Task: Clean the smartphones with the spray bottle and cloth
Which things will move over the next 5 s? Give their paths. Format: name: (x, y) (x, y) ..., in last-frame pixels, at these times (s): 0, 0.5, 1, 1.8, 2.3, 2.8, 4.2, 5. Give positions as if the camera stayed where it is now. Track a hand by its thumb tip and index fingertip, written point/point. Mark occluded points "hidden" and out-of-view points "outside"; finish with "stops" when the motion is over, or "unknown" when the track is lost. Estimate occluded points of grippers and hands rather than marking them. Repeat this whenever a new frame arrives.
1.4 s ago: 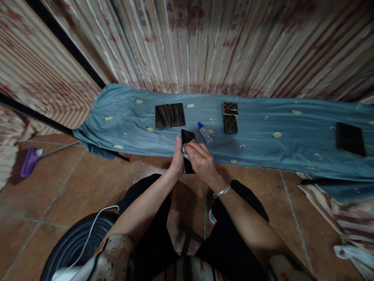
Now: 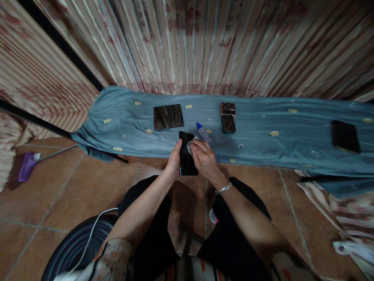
blue-purple gradient smartphone: (188, 154) (181, 149) (175, 144) (191, 143) (187, 145) (191, 155) (193, 157) (197, 160)
small grey cleaning cloth: (191, 146) (186, 155) (190, 158) (200, 151) (189, 157) (196, 143) (198, 146) (202, 143)
left hand: (181, 139)/(191, 138) (174, 135)/(189, 138) (165, 130)/(180, 130) (188, 138)/(184, 135) (187, 135)/(189, 140) (188, 143)/(198, 142) (192, 145)/(200, 146) (199, 148)/(201, 143)
right hand: (192, 149)/(185, 145) (187, 161)/(179, 155) (192, 157)/(188, 155) (196, 150)/(195, 151) (189, 159)/(185, 151) (196, 153)/(188, 143) (202, 149)/(194, 139) (205, 147)/(198, 134)

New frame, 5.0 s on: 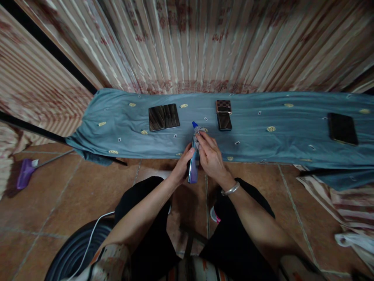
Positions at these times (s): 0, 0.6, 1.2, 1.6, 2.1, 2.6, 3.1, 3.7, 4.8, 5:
blue-purple gradient smartphone: (193, 159) (188, 155) (190, 156) (190, 156) (190, 156) (186, 151) (180, 145) (179, 145) (193, 157) (192, 157)
small grey cleaning cloth: (197, 142) (197, 144) (195, 147) (193, 146) (191, 147) (186, 153) (184, 161) (191, 159) (192, 142) (190, 143)
left hand: (194, 147)/(196, 142) (185, 143)/(197, 148) (188, 142)/(196, 147) (190, 143)/(195, 144) (187, 143)/(195, 142) (184, 139)/(186, 136) (177, 136)/(176, 133) (170, 133)/(183, 136) (188, 144)/(195, 141) (186, 142)/(194, 140)
right hand: (200, 147)/(193, 133) (200, 145)/(195, 136) (198, 148)/(191, 141) (197, 149)/(187, 143) (195, 150)/(185, 143) (192, 158)/(180, 152) (187, 166)/(180, 162) (191, 166)/(184, 162) (195, 148)/(186, 140) (193, 149)/(184, 142)

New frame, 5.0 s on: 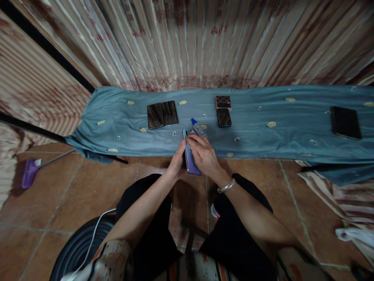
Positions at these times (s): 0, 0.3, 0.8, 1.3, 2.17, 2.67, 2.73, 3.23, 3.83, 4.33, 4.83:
blue-purple gradient smartphone: (191, 154) (183, 147) (183, 145) (191, 153) (188, 151) (183, 147) (182, 146) (175, 143) (183, 148) (192, 153) (189, 146)
small grey cleaning cloth: (188, 140) (181, 150) (186, 154) (195, 141) (192, 143) (187, 153) (187, 155) (187, 156) (190, 145) (195, 132) (198, 132)
left hand: (185, 139)/(193, 137) (175, 138)/(190, 138) (173, 135)/(191, 137) (188, 140)/(195, 143) (181, 141)/(191, 140) (175, 135)/(189, 137) (174, 135)/(189, 137) (165, 131)/(181, 132) (176, 137)/(184, 141) (191, 142)/(192, 139) (184, 134)/(191, 135)
right hand: (192, 146)/(183, 139) (187, 157)/(176, 150) (190, 160)/(179, 155) (198, 142)/(189, 136) (195, 145)/(185, 140) (191, 157)/(179, 151) (190, 159)/(179, 153) (191, 157)/(180, 152) (193, 145)/(184, 141) (199, 134)/(191, 128) (201, 134)/(195, 127)

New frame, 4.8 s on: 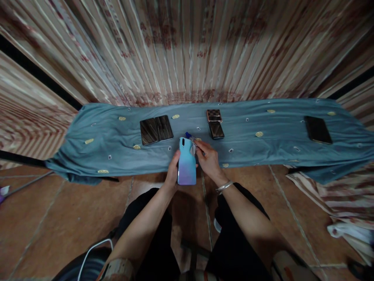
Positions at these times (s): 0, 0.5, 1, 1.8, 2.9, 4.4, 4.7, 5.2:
blue-purple gradient smartphone: (187, 162) (179, 157) (168, 157) (180, 166) (183, 170) (178, 167) (179, 167) (182, 170)
small grey cleaning cloth: (194, 147) (187, 156) (177, 176) (182, 152) (181, 152) (180, 156) (180, 157) (182, 152)
left hand: (181, 150)/(188, 150) (170, 148)/(176, 147) (160, 147)/(172, 145) (177, 153)/(179, 151) (181, 157)/(182, 154) (176, 154)/(178, 151) (177, 154)/(179, 152) (181, 157)/(182, 153)
right hand: (198, 148)/(191, 141) (190, 157)/(182, 150) (180, 178)/(170, 170) (186, 152)/(176, 145) (187, 153)/(177, 145) (184, 159)/(174, 151) (183, 161)/(174, 151) (188, 155)/(180, 145)

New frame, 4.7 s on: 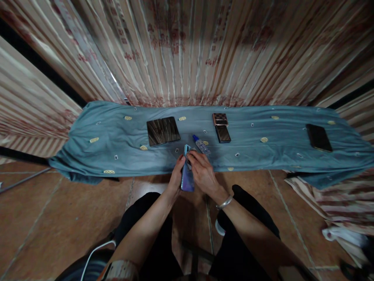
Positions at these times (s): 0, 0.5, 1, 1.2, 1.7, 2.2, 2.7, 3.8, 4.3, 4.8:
blue-purple gradient smartphone: (188, 169) (190, 173) (191, 174) (191, 174) (190, 173) (187, 168) (183, 163) (185, 158) (188, 160) (190, 159)
small grey cleaning cloth: (189, 159) (191, 154) (193, 156) (194, 156) (198, 156) (194, 157) (189, 167) (184, 181) (180, 181) (188, 176)
left hand: (187, 157)/(188, 154) (190, 160)/(190, 155) (192, 161)/(189, 155) (194, 162)/(189, 156) (192, 162)/(187, 154) (184, 155)/(188, 155) (178, 151)/(186, 152) (177, 150)/(188, 147) (180, 151)/(193, 151) (180, 151)/(193, 151)
right hand: (192, 163)/(184, 153) (197, 158)/(189, 147) (200, 156)/(189, 146) (200, 156)/(191, 146) (203, 155)/(195, 148) (198, 158)/(193, 150) (194, 168)/(186, 162) (190, 183)/(180, 175) (186, 183)/(174, 175) (193, 174)/(182, 167)

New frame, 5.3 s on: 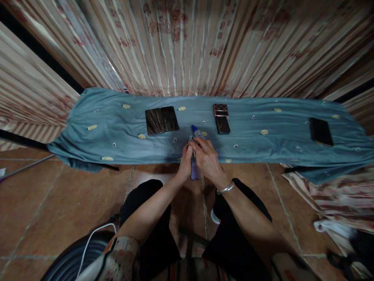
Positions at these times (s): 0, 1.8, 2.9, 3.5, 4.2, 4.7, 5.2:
blue-purple gradient smartphone: (194, 159) (186, 151) (195, 160) (194, 160) (187, 153) (176, 147) (177, 148)
small grey cleaning cloth: (192, 143) (188, 157) (197, 141) (201, 139) (192, 150) (189, 167) (184, 167)
left hand: (192, 146)/(193, 143) (180, 138)/(188, 139) (194, 147)/(194, 142) (194, 146)/(191, 141) (182, 139)/(184, 138) (168, 132)/(176, 133) (168, 135)/(177, 135)
right hand: (195, 149)/(187, 142) (193, 159)/(182, 152) (201, 144)/(192, 136) (202, 141)/(195, 137) (195, 150)/(190, 145) (192, 163)/(184, 157) (190, 169)/(181, 161)

